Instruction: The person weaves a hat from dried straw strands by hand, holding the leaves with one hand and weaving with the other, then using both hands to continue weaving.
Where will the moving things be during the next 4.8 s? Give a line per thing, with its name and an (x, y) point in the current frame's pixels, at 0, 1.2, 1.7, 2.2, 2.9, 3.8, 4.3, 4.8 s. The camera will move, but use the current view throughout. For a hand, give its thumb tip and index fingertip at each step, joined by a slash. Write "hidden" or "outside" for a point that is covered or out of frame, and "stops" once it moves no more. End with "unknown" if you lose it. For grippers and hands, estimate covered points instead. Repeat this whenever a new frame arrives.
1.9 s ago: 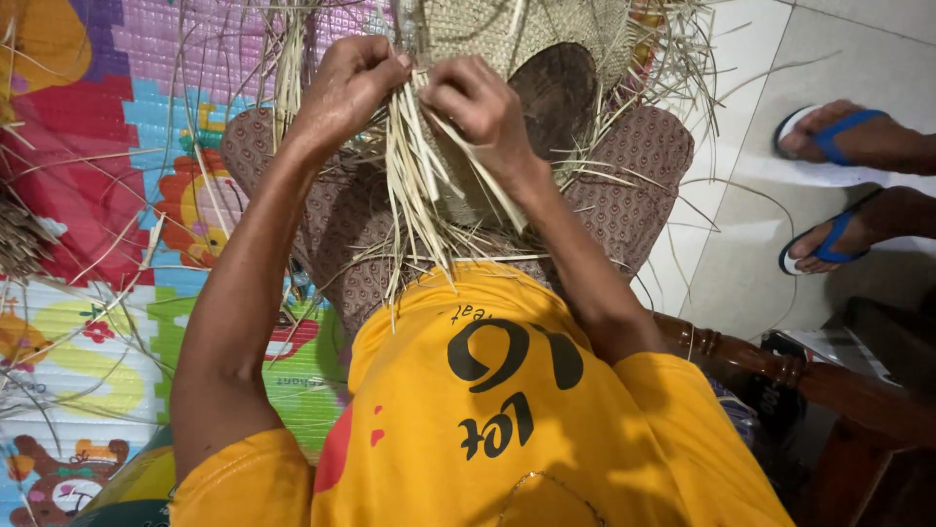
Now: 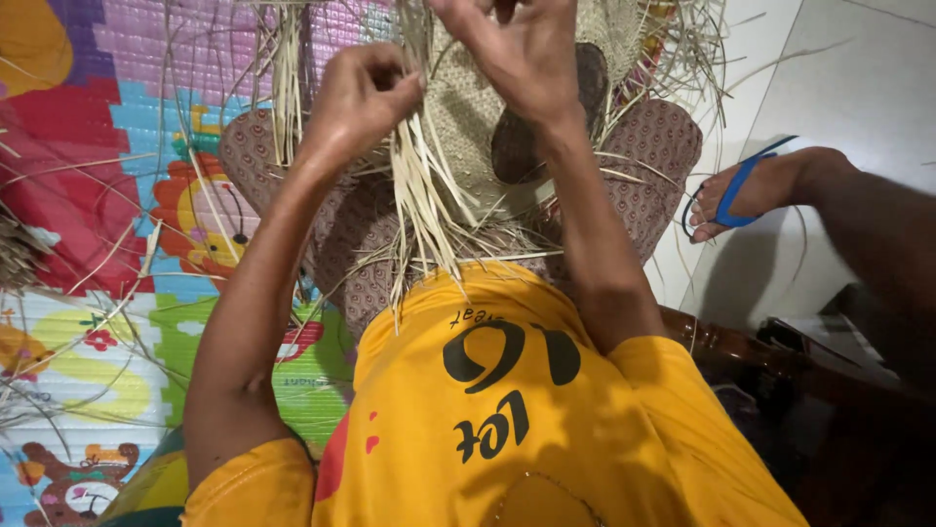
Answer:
partly woven straw hat: (480, 100) (515, 69) (520, 75) (517, 79) (528, 78) (544, 91) (513, 89) (536, 70)
left hand: (416, 83)/(411, 98) (428, 74)/(425, 82) (433, 74)/(427, 77) (437, 76)/(436, 84) (435, 79)/(430, 81) (432, 87)/(411, 68) (438, 93)/(412, 61) (437, 77)/(417, 72)

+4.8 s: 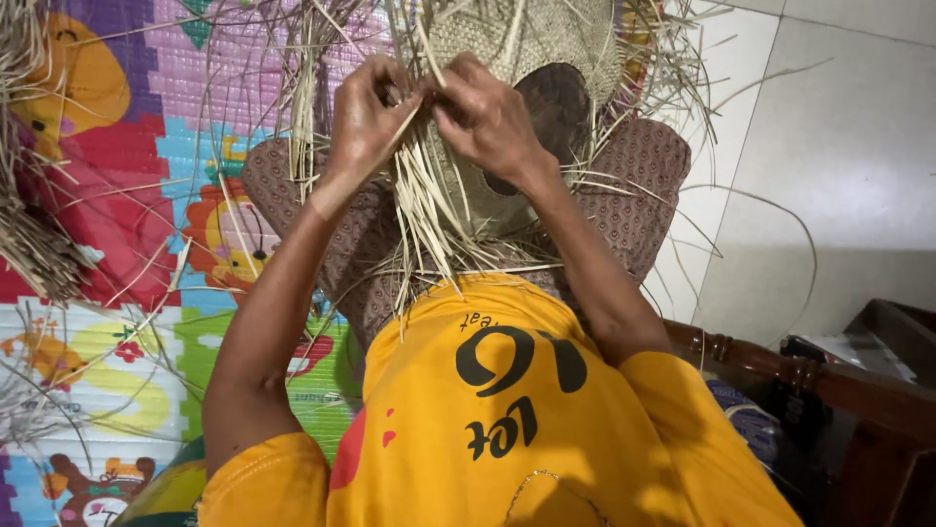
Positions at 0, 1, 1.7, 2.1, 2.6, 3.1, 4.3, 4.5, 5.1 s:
partly woven straw hat: (512, 82) (507, 83) (491, 90) (511, 86) (511, 88) (504, 93) (506, 89) (505, 91) (512, 86)
left hand: (426, 92)/(408, 87) (411, 102)/(392, 87) (405, 103)/(396, 114) (388, 97)/(390, 110) (394, 94)/(398, 94) (405, 96)/(407, 73) (400, 98)/(396, 85) stops
right hand: (438, 103)/(431, 82) (425, 134)/(431, 134) (329, 213)/(297, 147) (442, 115)/(430, 89) (453, 114)/(414, 86) (468, 85)/(467, 77) (409, 112)/(413, 100) (409, 114)/(413, 102) (417, 92)/(427, 86)

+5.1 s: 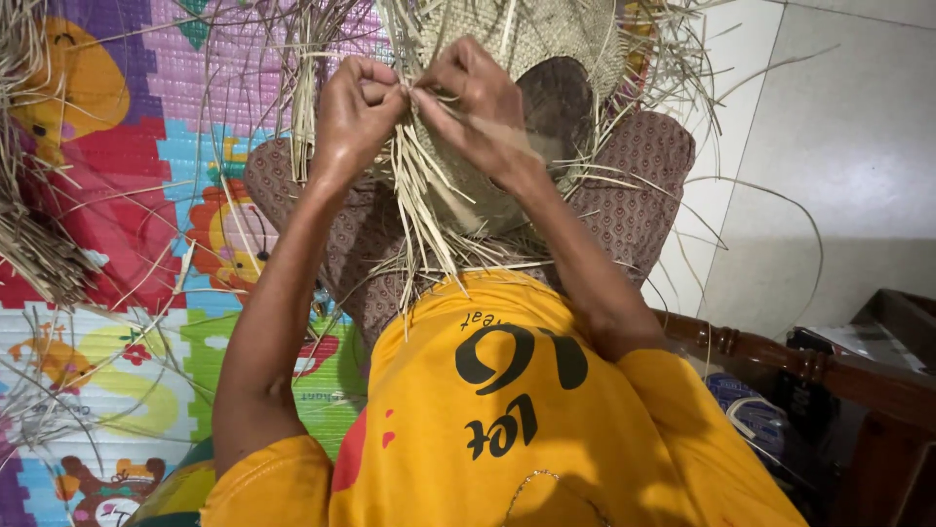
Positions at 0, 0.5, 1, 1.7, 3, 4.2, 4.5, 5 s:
left hand: (400, 95)/(392, 79) (410, 94)/(413, 91) (407, 82)/(405, 93) (414, 88)/(405, 103) (406, 89)/(406, 79) (415, 86)/(405, 80) (408, 90)/(393, 54) (417, 87)/(407, 79)
right hand: (415, 89)/(426, 83) (416, 83)/(410, 57) (424, 96)/(431, 88) (421, 95)/(419, 83) (423, 105)/(432, 72) (422, 73)/(423, 66) (419, 74)/(425, 79) (421, 64)/(421, 67)

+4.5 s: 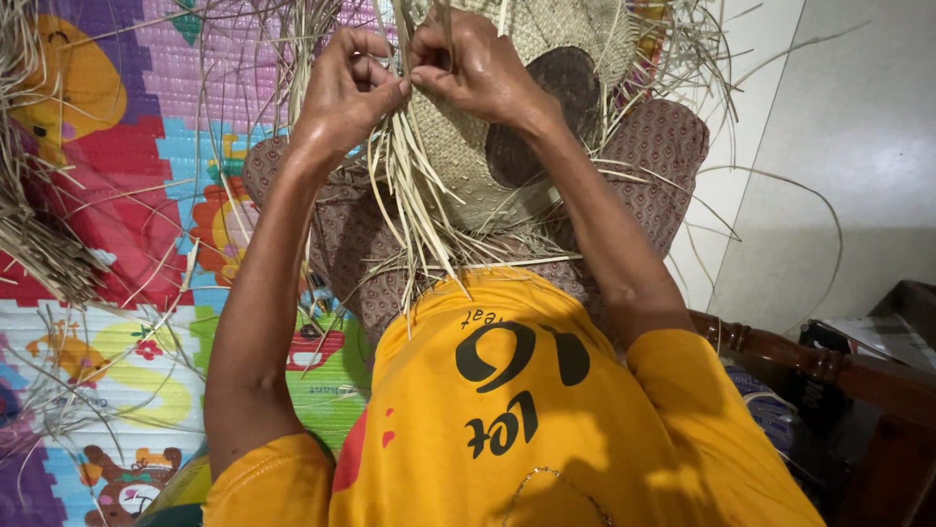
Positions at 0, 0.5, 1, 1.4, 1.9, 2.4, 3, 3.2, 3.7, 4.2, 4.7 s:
left hand: (402, 88)/(385, 51) (411, 85)/(400, 77) (404, 82)/(398, 100) (409, 85)/(396, 95) (406, 93)/(402, 94) (415, 80)/(407, 81) (424, 80)/(412, 92) (425, 81)/(415, 95) (412, 87)/(413, 92) (418, 78)/(418, 90) (417, 81)/(415, 93)
right hand: (413, 71)/(419, 76) (414, 60)/(415, 64) (441, 93)/(435, 79) (425, 98)/(424, 79) (416, 58)/(417, 46) (425, 79)/(432, 77) (430, 81)/(425, 61) (431, 85)/(429, 73) (446, 57)/(445, 50) (395, 196)/(397, 203) (492, 80)/(477, 56)

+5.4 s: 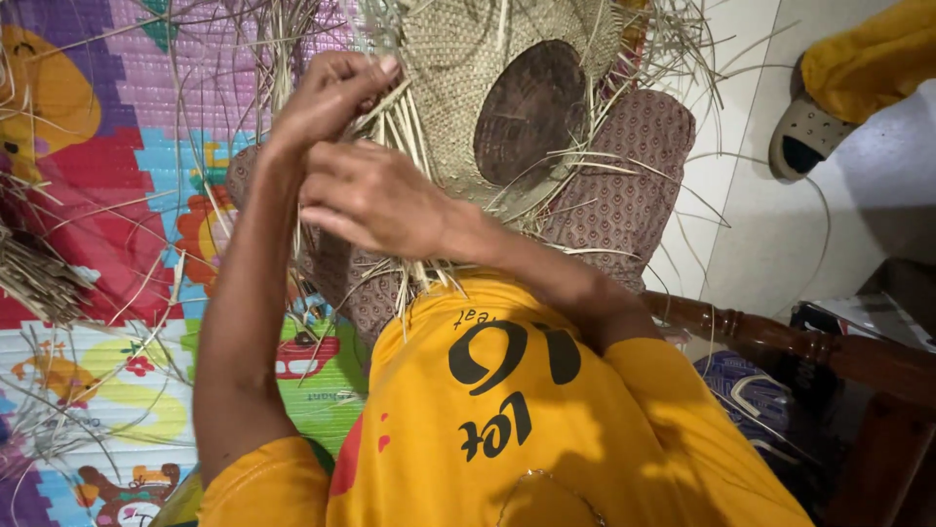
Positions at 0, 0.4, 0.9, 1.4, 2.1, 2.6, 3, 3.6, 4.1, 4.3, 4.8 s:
left hand: (395, 67)/(375, 100) (389, 86)/(379, 97) (378, 83)/(368, 101) (380, 77)/(368, 95) (380, 86)/(381, 82) (387, 81)/(383, 58) (382, 86)/(364, 63) (376, 91)/(365, 62) (382, 87)/(377, 64) (383, 82)/(382, 74) (381, 75)/(380, 78)
right hand: (305, 216)/(301, 191) (284, 220)/(261, 185) (395, 78)/(382, 66) (420, 73)/(408, 63) (381, 92)/(392, 78) (383, 79)/(397, 67) (374, 74)/(387, 55) (388, 97)/(392, 86) (385, 47)/(387, 42) (374, 62)/(379, 39) (397, 97)/(399, 88)

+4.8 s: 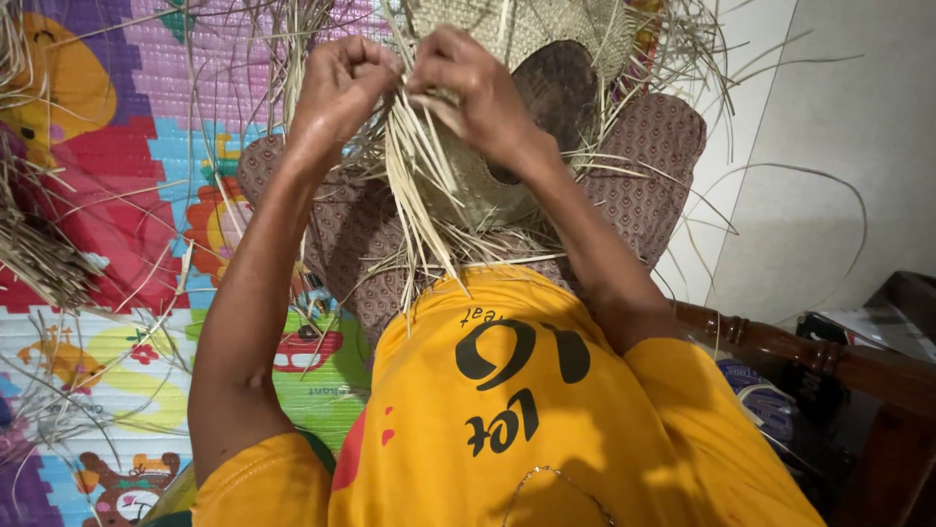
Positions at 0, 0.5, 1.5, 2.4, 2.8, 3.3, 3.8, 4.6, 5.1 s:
left hand: (396, 70)/(394, 74) (396, 79)/(397, 83) (410, 78)/(410, 85) (408, 76)/(405, 77) (411, 77)/(410, 93) (418, 79)/(407, 92) (413, 72)/(414, 74) (425, 80)/(420, 70) (414, 88)/(400, 66)
right hand: (411, 93)/(413, 84) (402, 39)/(399, 24) (408, 33)/(411, 22) (406, 35)/(406, 34) (430, 56)/(436, 49) (433, 121)/(403, 102) (416, 211)/(387, 202) (432, 74)/(422, 55) (426, 108)/(424, 99)

